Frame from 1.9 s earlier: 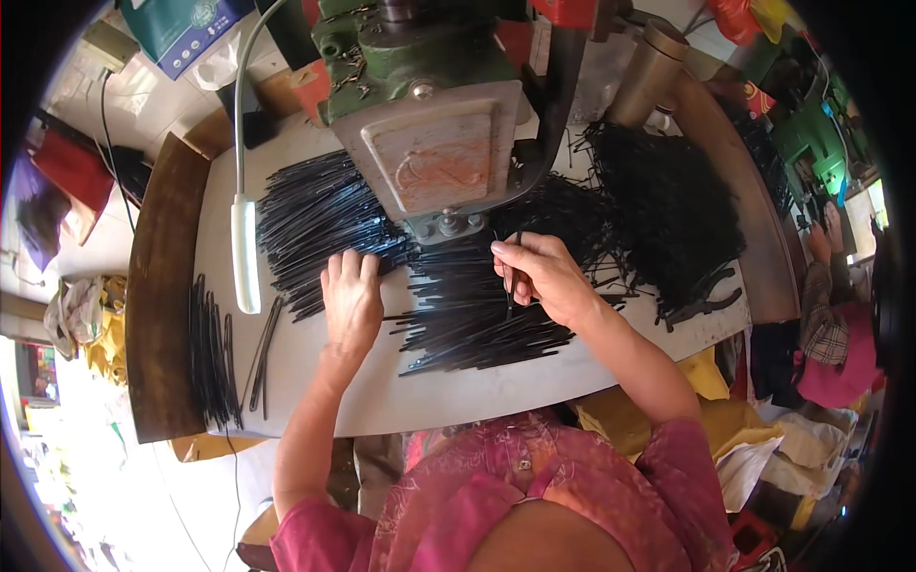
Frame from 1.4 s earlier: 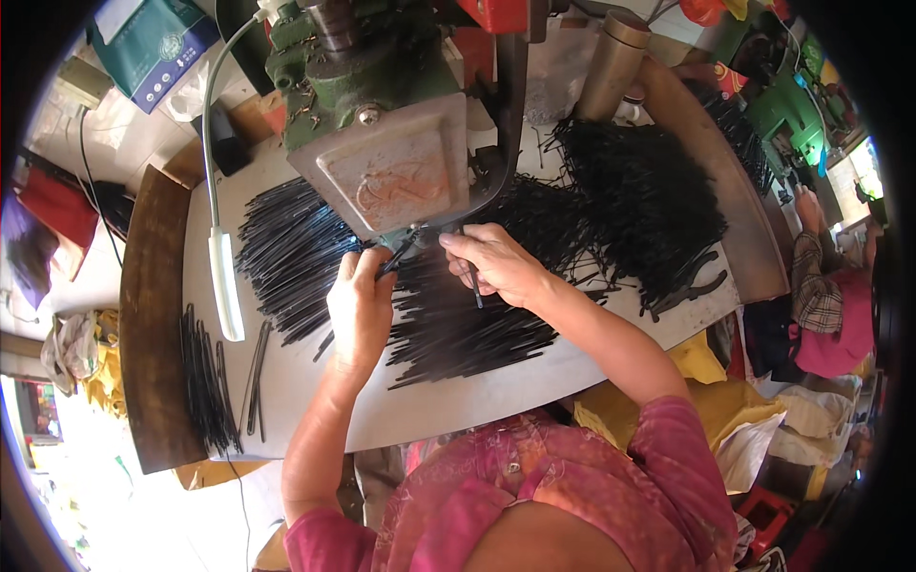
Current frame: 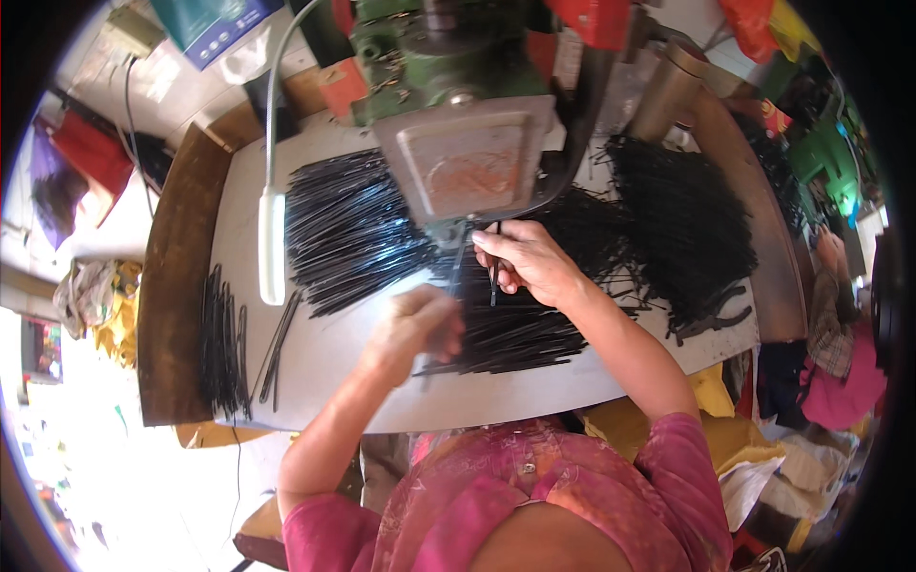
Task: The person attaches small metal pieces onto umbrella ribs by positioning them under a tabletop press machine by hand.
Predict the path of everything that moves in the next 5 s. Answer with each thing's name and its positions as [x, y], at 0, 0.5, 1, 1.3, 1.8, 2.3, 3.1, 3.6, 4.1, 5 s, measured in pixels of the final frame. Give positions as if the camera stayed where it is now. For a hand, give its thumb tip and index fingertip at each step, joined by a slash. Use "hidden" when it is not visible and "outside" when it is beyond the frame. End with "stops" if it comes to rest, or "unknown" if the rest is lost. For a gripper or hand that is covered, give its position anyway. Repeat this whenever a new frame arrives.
black umbrella rib with hinged strut: [495, 265] [511, 254] [486, 223] [472, 222] [464, 230] [463, 216] [476, 225] [481, 261] [477, 269] [498, 289]
black channel umbrella rib: [451, 293] [483, 277] [454, 231] [442, 225] hidden hidden hidden hidden hidden hidden
left hand: [448, 297]/[456, 307] [491, 306]/[480, 270] [438, 233]/[454, 247] [426, 217]/[436, 230] [416, 223]/[430, 236] [431, 218]/[443, 232] [423, 225]/[435, 233] [437, 237]/[441, 242] [434, 240]/[439, 245] [451, 248]/[445, 269]
right hand: [479, 234]/[483, 253] [520, 240]/[510, 247] [525, 207]/[513, 208] [512, 198]/[501, 200] [514, 205]/[498, 213] [521, 196]/[504, 200] [530, 211]/[518, 220] [670, 249]/[671, 237] [661, 238]/[662, 234] [579, 296]/[570, 284]

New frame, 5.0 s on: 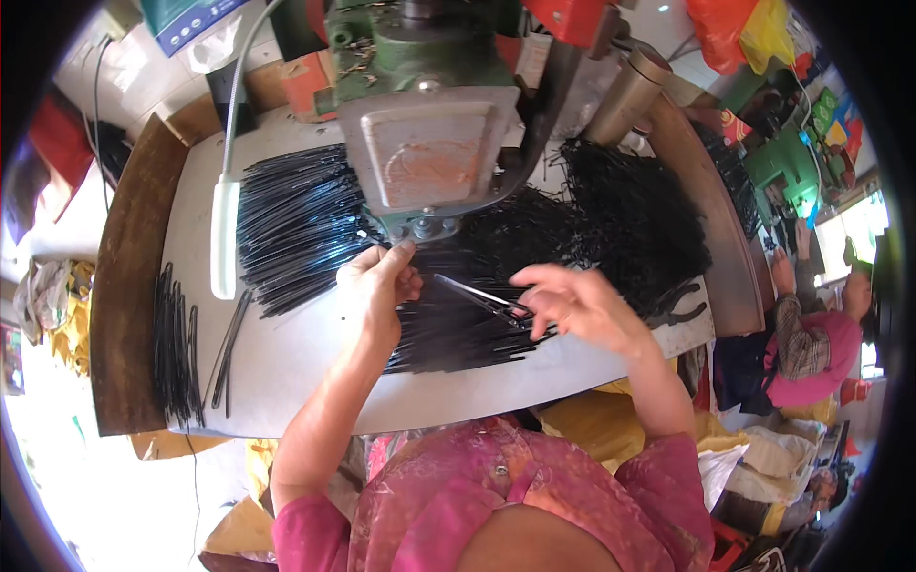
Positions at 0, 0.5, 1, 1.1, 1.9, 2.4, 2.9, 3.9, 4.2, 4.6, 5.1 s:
black pliers: [673, 310] [673, 310] [659, 327] [656, 336] [525, 307] [510, 311] [508, 311] [508, 340] [501, 339] [590, 383] [618, 332]
black umbrella rib with hinged strut: [458, 286] [496, 315] [528, 338] [524, 327] [478, 301] [473, 303] [471, 302] [498, 321] [475, 315] [429, 297] [465, 296]
left hand: [411, 244]/[404, 265] [528, 361]/[532, 361] [515, 368]/[515, 348] [505, 358]/[507, 338] [459, 337]/[471, 324] [452, 341]/[461, 329] [450, 342]/[459, 330] [447, 360]/[451, 347] [431, 344]/[434, 333] [426, 335]/[430, 329] [465, 342]/[468, 329]
right hand: [541, 292]/[530, 281] [564, 386]/[558, 386] [680, 337]/[678, 319] [678, 343]/[677, 327] [575, 318]/[558, 286] [554, 297]/[545, 277] [553, 296]/[545, 279] [563, 322]/[543, 288] [566, 330]/[542, 287] [624, 388]/[612, 354] [632, 347]/[635, 321]

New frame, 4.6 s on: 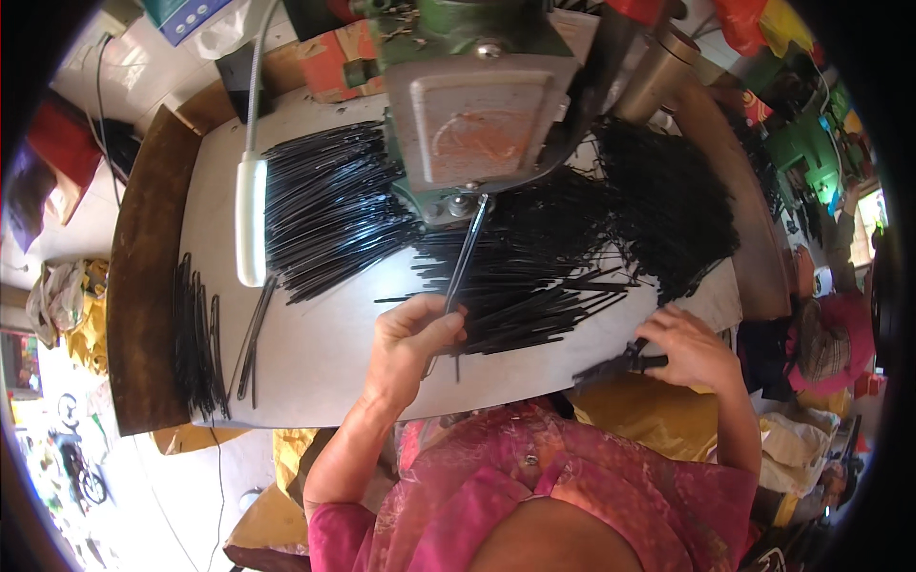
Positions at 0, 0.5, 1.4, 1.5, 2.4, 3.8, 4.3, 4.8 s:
black pliers: [621, 363] [651, 311] [678, 312] stops
black umbrella rib with hinged strut: [459, 279] [497, 277] [458, 216] [459, 209] [454, 199] [454, 201] [455, 199] [406, 292]
left hand: [458, 318]/[461, 313] [499, 325]/[501, 311] [419, 220]/[439, 228] [415, 210]/[432, 220] [416, 209]/[434, 216] [422, 199]/[431, 210] [417, 202]/[426, 204] [384, 216]/[389, 222]
right hand: [654, 368]/[642, 334] [662, 326]/[665, 300] [508, 196]/[500, 204] [508, 195]/[502, 202] [506, 198]/[501, 199] [496, 191]/[485, 196] [503, 199]/[494, 201] [618, 221]/[614, 209]

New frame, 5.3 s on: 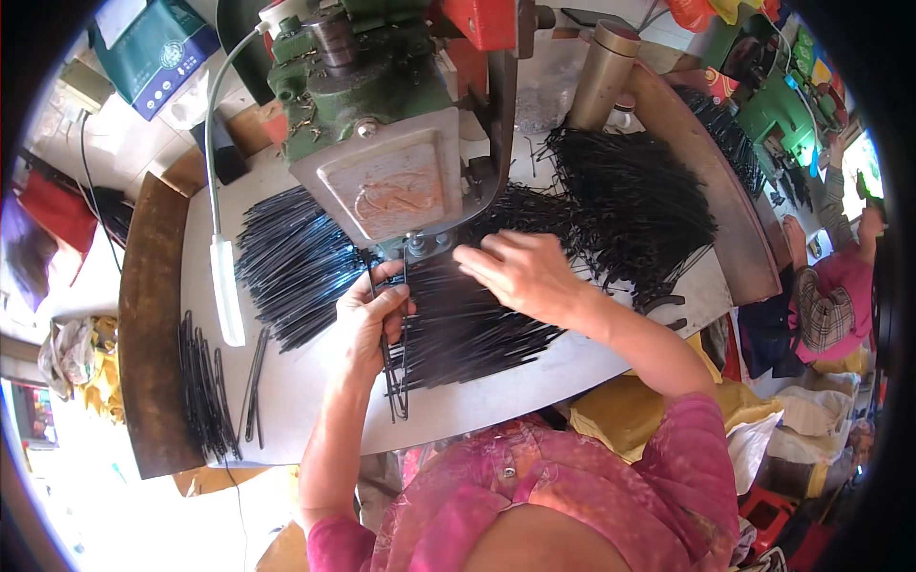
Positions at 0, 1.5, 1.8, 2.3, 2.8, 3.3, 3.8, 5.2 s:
black umbrella rib with hinged strut: [392, 343] [402, 333] [403, 332] [394, 335] [412, 324] [415, 324] [358, 361] hidden
thin umbrella rib with black tip: hidden [486, 286] [487, 290] [493, 323] [463, 327] [460, 327] [443, 261] [405, 328]
left hand: [402, 287]/[399, 267] [413, 277]/[409, 249] [413, 275]/[411, 249] [409, 279]/[410, 278] [415, 265]/[414, 274] [420, 260]/[405, 264] [382, 290]/[368, 291] [377, 368]/[372, 366]
right hand: [480, 266]/[474, 254] [436, 245]/[447, 259] [434, 246]/[444, 260] [438, 259]/[444, 272] [431, 253]/[435, 269] [430, 254]/[432, 268] [439, 252]/[437, 268] [426, 312]/[416, 302]

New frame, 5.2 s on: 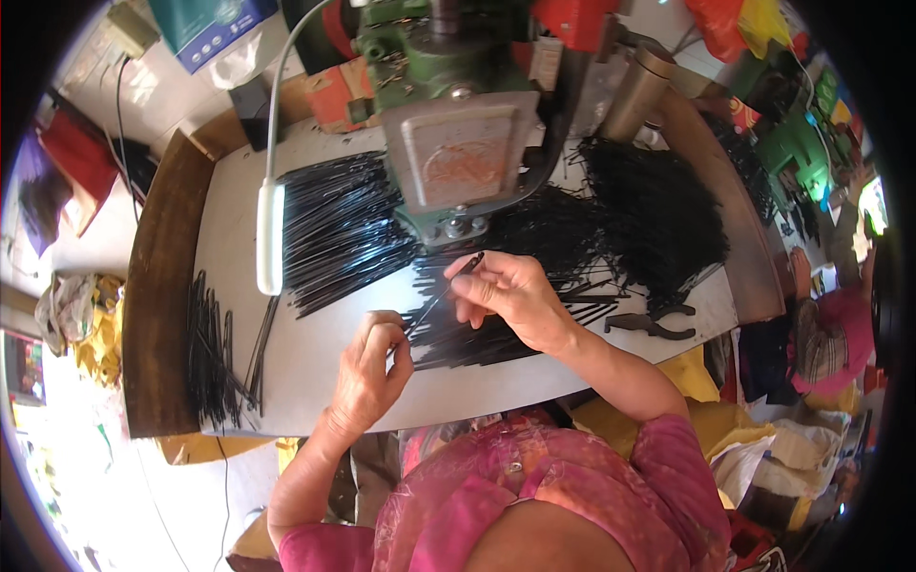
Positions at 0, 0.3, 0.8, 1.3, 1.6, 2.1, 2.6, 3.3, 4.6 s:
black pliers: [650, 323] [650, 323] [650, 323] [650, 323] [650, 323] [650, 323] [650, 323] [650, 323] [682, 341]
thin umbrella rib with black tip: [435, 302] [495, 278] [571, 277] [686, 77] outside hidden hidden hidden hidden
folded black umbrella rib: [261, 352] [261, 352] [261, 352] [261, 352] [261, 352] [261, 352] [261, 352] [224, 319] hidden
left hand: [400, 341]/[397, 337] [451, 326]/[447, 306] [524, 319]/[528, 300] [480, 307]/[481, 273] [421, 366]/[417, 350] [413, 370]/[407, 358] [451, 368]/[439, 362] [233, 354]/[202, 344] [466, 303]/[474, 295]
right hand: [460, 286]/[449, 277] [524, 262]/[510, 260] [618, 250]/[599, 248] [734, 72]/[721, 73] outside [531, 16]/[538, 17] [473, 86]/[458, 68] [652, 223]/[645, 211] [665, 364]/[661, 351]

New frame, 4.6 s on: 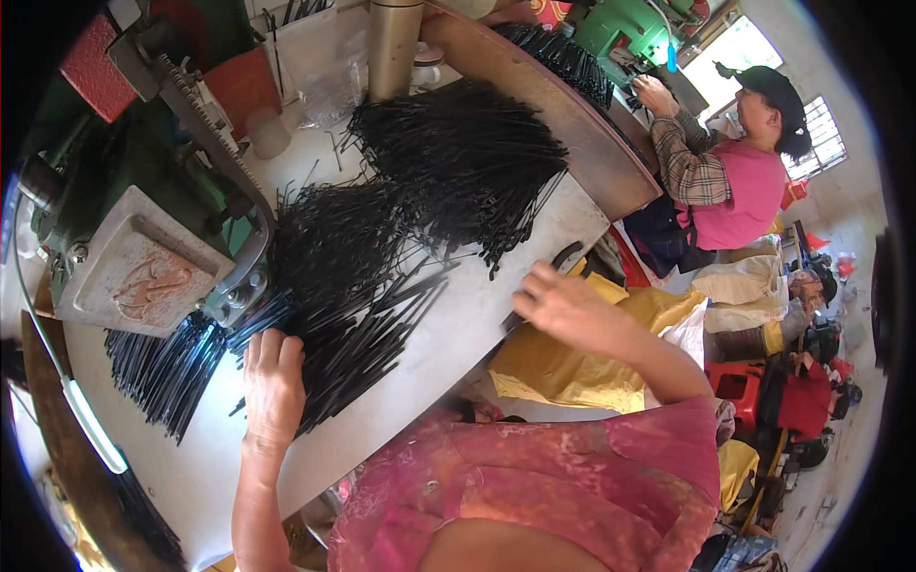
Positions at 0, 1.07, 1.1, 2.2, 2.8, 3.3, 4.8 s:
black pliers: [544, 286] [535, 210] stops
black channel umbrella rib: [269, 329] [235, 326] [233, 325] [231, 318] [244, 359] [234, 312] [238, 307]
left hand: [295, 357]/[296, 348] [231, 356]/[228, 336] [230, 352]/[227, 335] [232, 336]/[229, 321] [263, 373]/[261, 359] [236, 327]/[235, 316] [236, 319]/[236, 306]
right hand: [540, 310]/[529, 299] [319, 253]/[325, 248] [316, 249]/[321, 243] [268, 253]/[269, 256] [277, 249]/[276, 255] [273, 254]/[275, 260] [269, 254]/[269, 255]

